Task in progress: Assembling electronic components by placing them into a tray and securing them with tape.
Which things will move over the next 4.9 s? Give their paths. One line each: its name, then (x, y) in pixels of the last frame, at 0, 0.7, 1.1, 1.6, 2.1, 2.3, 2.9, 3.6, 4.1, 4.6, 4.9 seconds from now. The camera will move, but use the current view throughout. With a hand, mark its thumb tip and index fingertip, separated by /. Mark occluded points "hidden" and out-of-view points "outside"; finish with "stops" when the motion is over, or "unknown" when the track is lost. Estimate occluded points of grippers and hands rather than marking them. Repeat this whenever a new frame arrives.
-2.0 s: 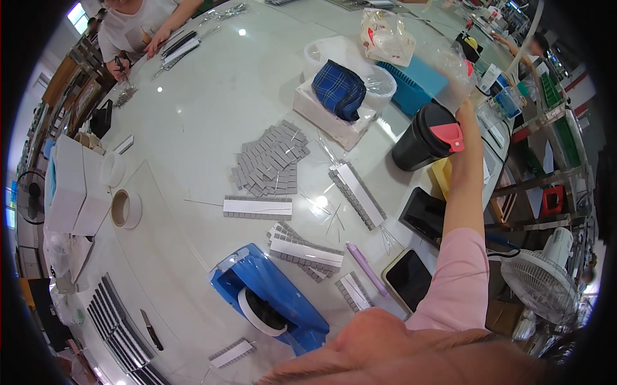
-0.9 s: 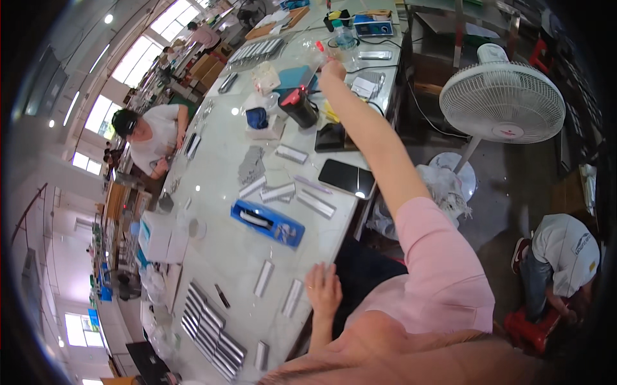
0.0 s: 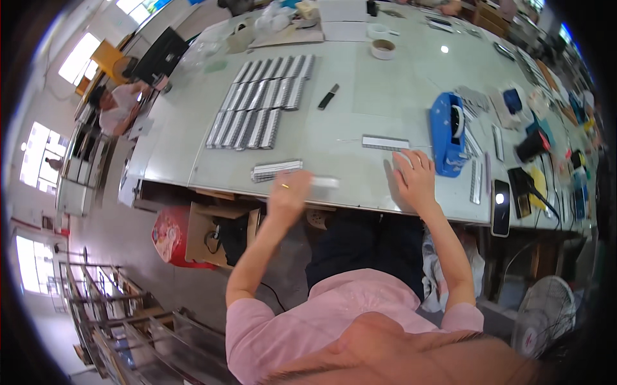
solar cell strip with lead wire: (386, 142) (386, 142) (376, 185) (374, 186) (394, 187) (363, 187) (378, 185) stops
grey and white solar cell strip: (317, 182) (377, 201) (375, 193) (373, 194) hidden hidden hidden hidden hidden hidden hidden
small piece of clear tape: hidden hidden hidden hidden hidden hidden hidden hidden (461, 157) (454, 173) (389, 192)
left hand: (304, 191)/(309, 176) (372, 220)/(376, 199) (384, 221)/(383, 194) (390, 226)/(383, 192) (387, 215)/(384, 188) (385, 220)/(380, 193) stops
right hand: (399, 169)/(396, 156) (392, 214)/(392, 199) (405, 202)/(404, 190) (399, 200)/(399, 188) (347, 185)/(355, 180) (374, 183)/(378, 183) (402, 182)/(406, 182) (385, 190)/(391, 188) (466, 159)/(468, 156) (453, 178)/(456, 178) (393, 194)/(397, 193)

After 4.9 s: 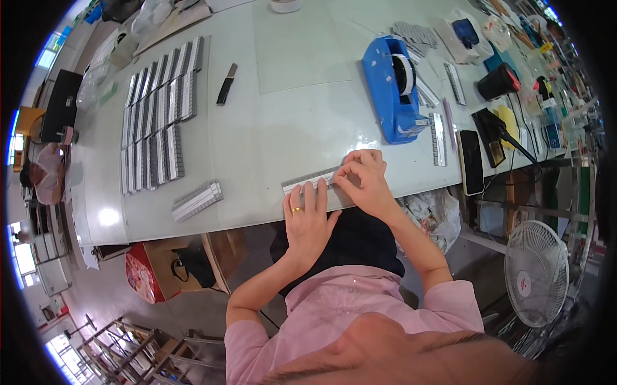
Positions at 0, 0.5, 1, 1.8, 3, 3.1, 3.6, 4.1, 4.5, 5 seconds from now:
solar cell strip with lead wire: (312, 180) (312, 179) (313, 181) (329, 201) (257, 194) (264, 193) (306, 201) (319, 199) stops
small black-handled knife: (227, 85) (227, 85) (227, 85) (227, 85) (280, 125) (288, 134) (320, 160) (333, 164) (348, 148) (354, 213)
left hand: (335, 209)/(321, 180) (336, 209)/(322, 180) (335, 211)/(322, 182) (336, 210)/(344, 205) (241, 174)/(247, 169) (248, 174)/(254, 169) (296, 178)/(304, 164) (312, 174)/(319, 163) (313, 172)/(321, 162) (321, 167)/(329, 150)
right hand: (340, 179)/(343, 177) (335, 182)/(338, 178) (337, 169)/(342, 140) (484, 151)/(486, 151) (301, 123)/(290, 120) (308, 127)/(297, 124) (331, 150)/(331, 143) (345, 155)/(347, 147) (348, 153)/(350, 138) (333, 177)/(334, 166)

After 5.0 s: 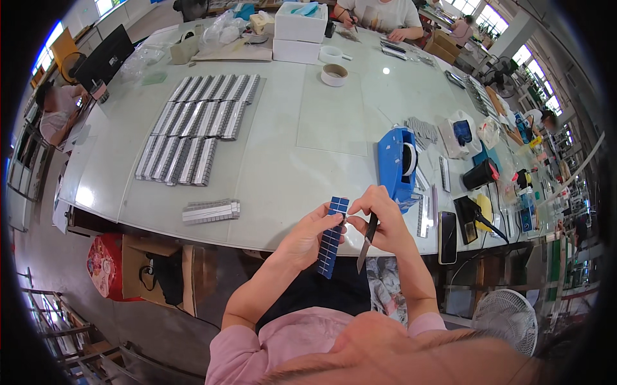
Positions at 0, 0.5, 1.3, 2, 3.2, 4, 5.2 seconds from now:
solar cell strip with lead wire: (332, 238) (330, 230) (321, 225) (284, 234) hidden hidden hidden
small black-handled knife: (367, 242) (365, 242) (445, 206) (452, 191) (278, 136) stops
stack of solar cell strips: (211, 212) (211, 212) (211, 212) (211, 212) (218, 212) (202, 220) (306, 220)
left hand: (339, 212)/(344, 203) (340, 215)/(334, 192) (324, 211)/(325, 199) (273, 214)/(282, 206) (216, 225)/(219, 203) (205, 231)/(201, 193) (297, 230)/(302, 203)
right hand: (347, 221)/(352, 211) (348, 225)/(352, 219) (424, 204)/(424, 205) (438, 191)/(438, 196) (279, 195)/(289, 180) (225, 224)/(226, 203) (322, 224)/(324, 214)

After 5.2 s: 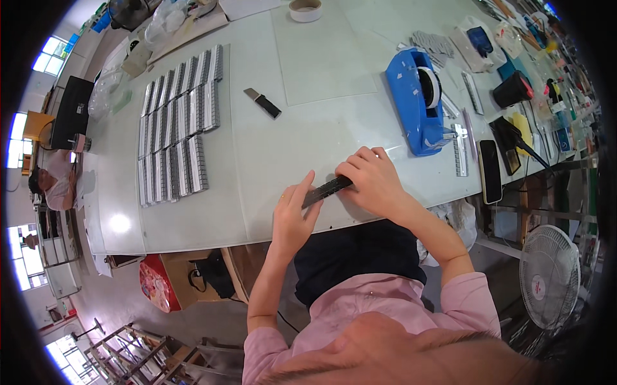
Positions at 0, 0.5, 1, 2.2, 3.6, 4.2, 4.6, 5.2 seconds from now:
left hand: (318, 201)/(314, 172) (321, 206)/(316, 179) (316, 205)/(303, 176) (324, 202)/(306, 170) (327, 205)/(305, 169) (332, 210)/(322, 186) (333, 211)/(324, 188) (334, 212)/(326, 191)
right hand: (345, 187)/(343, 176) (355, 192)/(357, 163) (348, 189)/(357, 162) (351, 195)/(361, 166) (350, 192)/(358, 176) (357, 198)/(358, 164) stops

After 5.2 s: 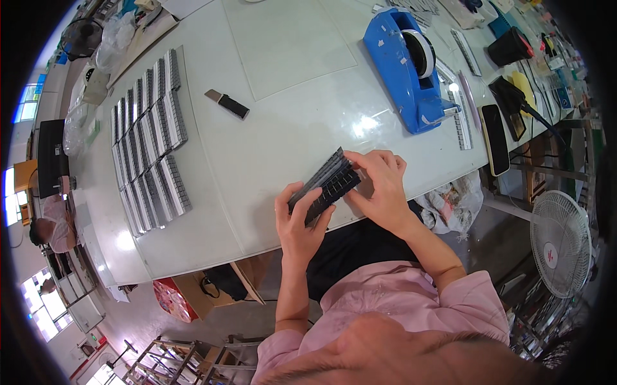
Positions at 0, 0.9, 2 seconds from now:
right hand: (352, 190)/(347, 155) (346, 186)/(336, 164) (349, 189)/(342, 180)

